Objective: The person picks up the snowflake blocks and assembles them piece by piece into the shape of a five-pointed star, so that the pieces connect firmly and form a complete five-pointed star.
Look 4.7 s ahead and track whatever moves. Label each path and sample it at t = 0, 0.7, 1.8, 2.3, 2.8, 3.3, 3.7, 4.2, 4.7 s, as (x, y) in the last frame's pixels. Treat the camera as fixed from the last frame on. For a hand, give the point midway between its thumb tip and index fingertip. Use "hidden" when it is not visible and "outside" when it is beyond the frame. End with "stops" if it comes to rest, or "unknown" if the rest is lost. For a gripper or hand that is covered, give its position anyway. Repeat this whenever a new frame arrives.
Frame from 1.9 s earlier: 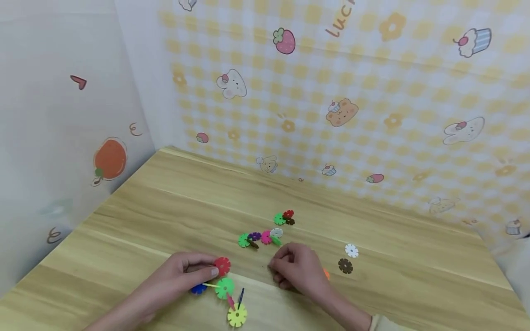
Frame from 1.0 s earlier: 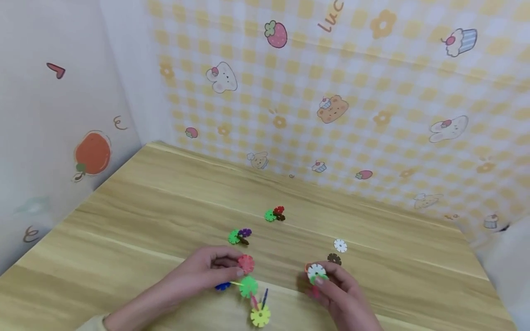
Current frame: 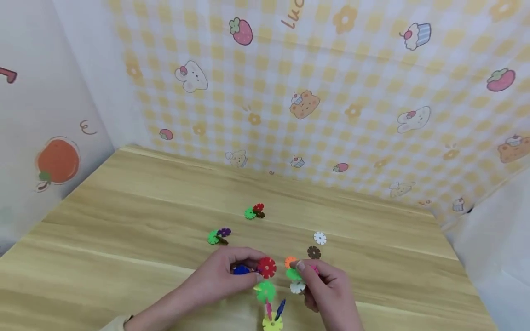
large multicolored snowflake block assembly: (263, 290) (259, 272) (257, 273) (254, 277) (252, 283) (254, 286) (256, 284) (245, 274) (242, 278)
pink, green and white snowflake cluster: (300, 278) (295, 249) (290, 255) (286, 256) (284, 263) (285, 266) (284, 255) (261, 238) (245, 240)
left hand: (263, 270) (264, 256) (267, 263) (267, 263) (262, 267) (261, 269) (268, 263) (249, 250) (241, 258)
right hand: (292, 267) (288, 248) (286, 256) (281, 258) (278, 267) (278, 269) (280, 256) (315, 263) (299, 266)

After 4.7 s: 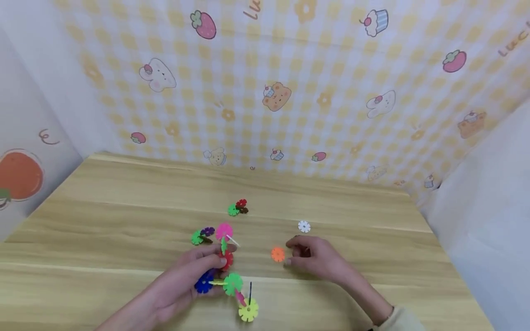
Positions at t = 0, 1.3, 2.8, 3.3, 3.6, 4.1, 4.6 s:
large multicolored snowflake block assembly: (227, 276) (243, 272) (245, 274) (249, 277) (243, 279) (200, 248) (203, 265)
pink, green and white snowflake cluster: (226, 237) (235, 247) (237, 249) (230, 255) (220, 251) (174, 223) (183, 235)
orange snowflake block: (278, 254) (269, 259) (257, 255) (253, 253) (244, 250) (199, 219) (206, 234)
left hand: (224, 256) (238, 253) (245, 256) (249, 260) (235, 252) (191, 224) (198, 237)
right hand: (283, 257) (272, 261) (257, 260) (254, 253) (267, 243) (258, 231) (234, 211)

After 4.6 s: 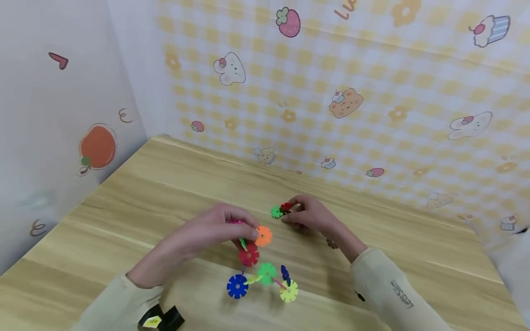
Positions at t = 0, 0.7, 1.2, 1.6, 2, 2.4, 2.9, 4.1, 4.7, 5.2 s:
large multicolored snowflake block assembly: (258, 267) (274, 278) (284, 278) (281, 278) (280, 273) (280, 269) (282, 273) (290, 277) (296, 289) (288, 279)
pink, green and white snowflake cluster: (240, 232) (258, 245) (267, 240) (266, 243) (266, 243) (267, 245) (268, 248) (268, 248) (274, 295) (261, 278)
orange snowflake block: (263, 235) (280, 251) (288, 248) (287, 251) (288, 249) (289, 252) (290, 254) (291, 253) (286, 263) (281, 271)
green, red and brown snowflake cluster: (282, 211) (354, 227) (352, 236) (336, 244) (313, 249) (312, 253) (313, 251) (312, 245) (300, 261) (287, 250)
left hand: (254, 237) (272, 254) (281, 251) (280, 255) (282, 253) (284, 257) (285, 260) (287, 261) (293, 279) (283, 259)
right hand: (281, 214) (350, 227) (351, 234) (332, 233) (312, 248) (306, 251) (307, 252) (304, 246) (295, 270) (352, 248)

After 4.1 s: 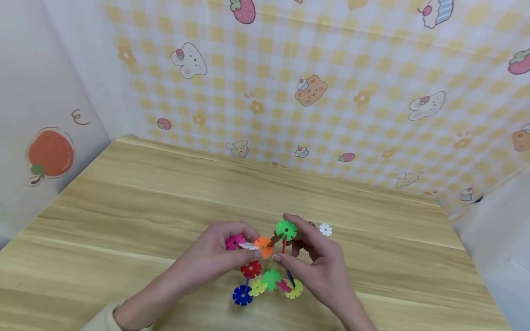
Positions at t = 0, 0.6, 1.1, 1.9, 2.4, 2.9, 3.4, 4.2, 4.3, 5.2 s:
large multicolored snowflake block assembly: (263, 270) (269, 281) (262, 273) (254, 275) (271, 266) (281, 244) (284, 242) (289, 243) (287, 245) (250, 243)
pink, green and white snowflake cluster: (239, 244) (247, 291) (233, 275) (227, 277) (245, 274) (264, 247) (268, 245) (273, 249) (271, 251) (225, 247)
orange snowflake block: (263, 246) (258, 257) (254, 265) (247, 268) (266, 263) (280, 240) (283, 236) (286, 239) (285, 241) (240, 228)
green, red and brown snowflake cluster: (282, 235) (271, 252) (258, 243) (257, 247) (260, 246) (274, 223) (278, 221) (282, 223) (281, 223) (238, 204)
white snowflake block: (325, 229) (325, 229) (325, 229) (327, 231) (314, 233) (302, 231) (299, 229) (305, 230) (303, 230) (259, 217)
left hand: (260, 254) (266, 272) (255, 253) (260, 254) (263, 254) (278, 228) (282, 225) (285, 226) (285, 227) (251, 213)
right hand: (275, 238) (267, 263) (325, 234) (326, 236) (314, 234) (302, 234) (300, 230) (300, 237) (299, 237) (284, 214)

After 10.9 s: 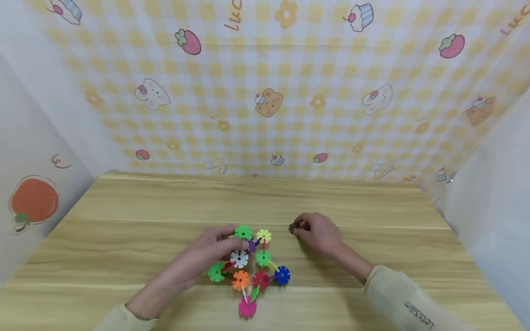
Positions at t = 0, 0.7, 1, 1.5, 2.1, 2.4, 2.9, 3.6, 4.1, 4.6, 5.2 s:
large multicolored snowflake block assembly: (250, 270) (257, 268) (261, 270) (264, 272) (262, 258) (260, 260) (266, 261) (261, 281) (256, 274) (256, 270) (267, 267)
pink, green and white snowflake cluster: (248, 303) (250, 296) (254, 300) (256, 301) (273, 289) (269, 292) (285, 293) (253, 314) (242, 303) (240, 294) (250, 300)
orange snowflake block: (240, 280) (245, 275) (248, 278) (251, 278) (261, 269) (259, 271) (270, 272) (247, 292) (236, 282) (236, 279) (246, 278)
green, red and brown snowflake cluster: (221, 270) (229, 264) (233, 265) (235, 265) (240, 264) (239, 263) (246, 269) (235, 287) (223, 279) (226, 278) (236, 271)
white snowflake block: (239, 258) (245, 258) (248, 259) (250, 259) (254, 250) (256, 252) (259, 250) hidden hidden hidden hidden
green, purple and brown snowflake cluster: (246, 237) (251, 240) (253, 240) (254, 240) (253, 230) (256, 231) (255, 229) (252, 256) (238, 246) (238, 244) (248, 232)
brown snowflake block: (294, 227) (285, 240) (274, 249) (274, 253) (272, 240) (272, 242) (273, 237) (267, 275) (254, 260) (254, 257) (267, 245)
left hand: (244, 244) (248, 241) (252, 245) (254, 243) (251, 238) (255, 239) (258, 236) (257, 267) (246, 253) (246, 253) (257, 243)
right hand: (291, 231) (287, 241) (275, 254) (275, 258) (271, 247) (273, 248) (271, 242) (266, 239) (262, 252) (268, 260) (278, 244)

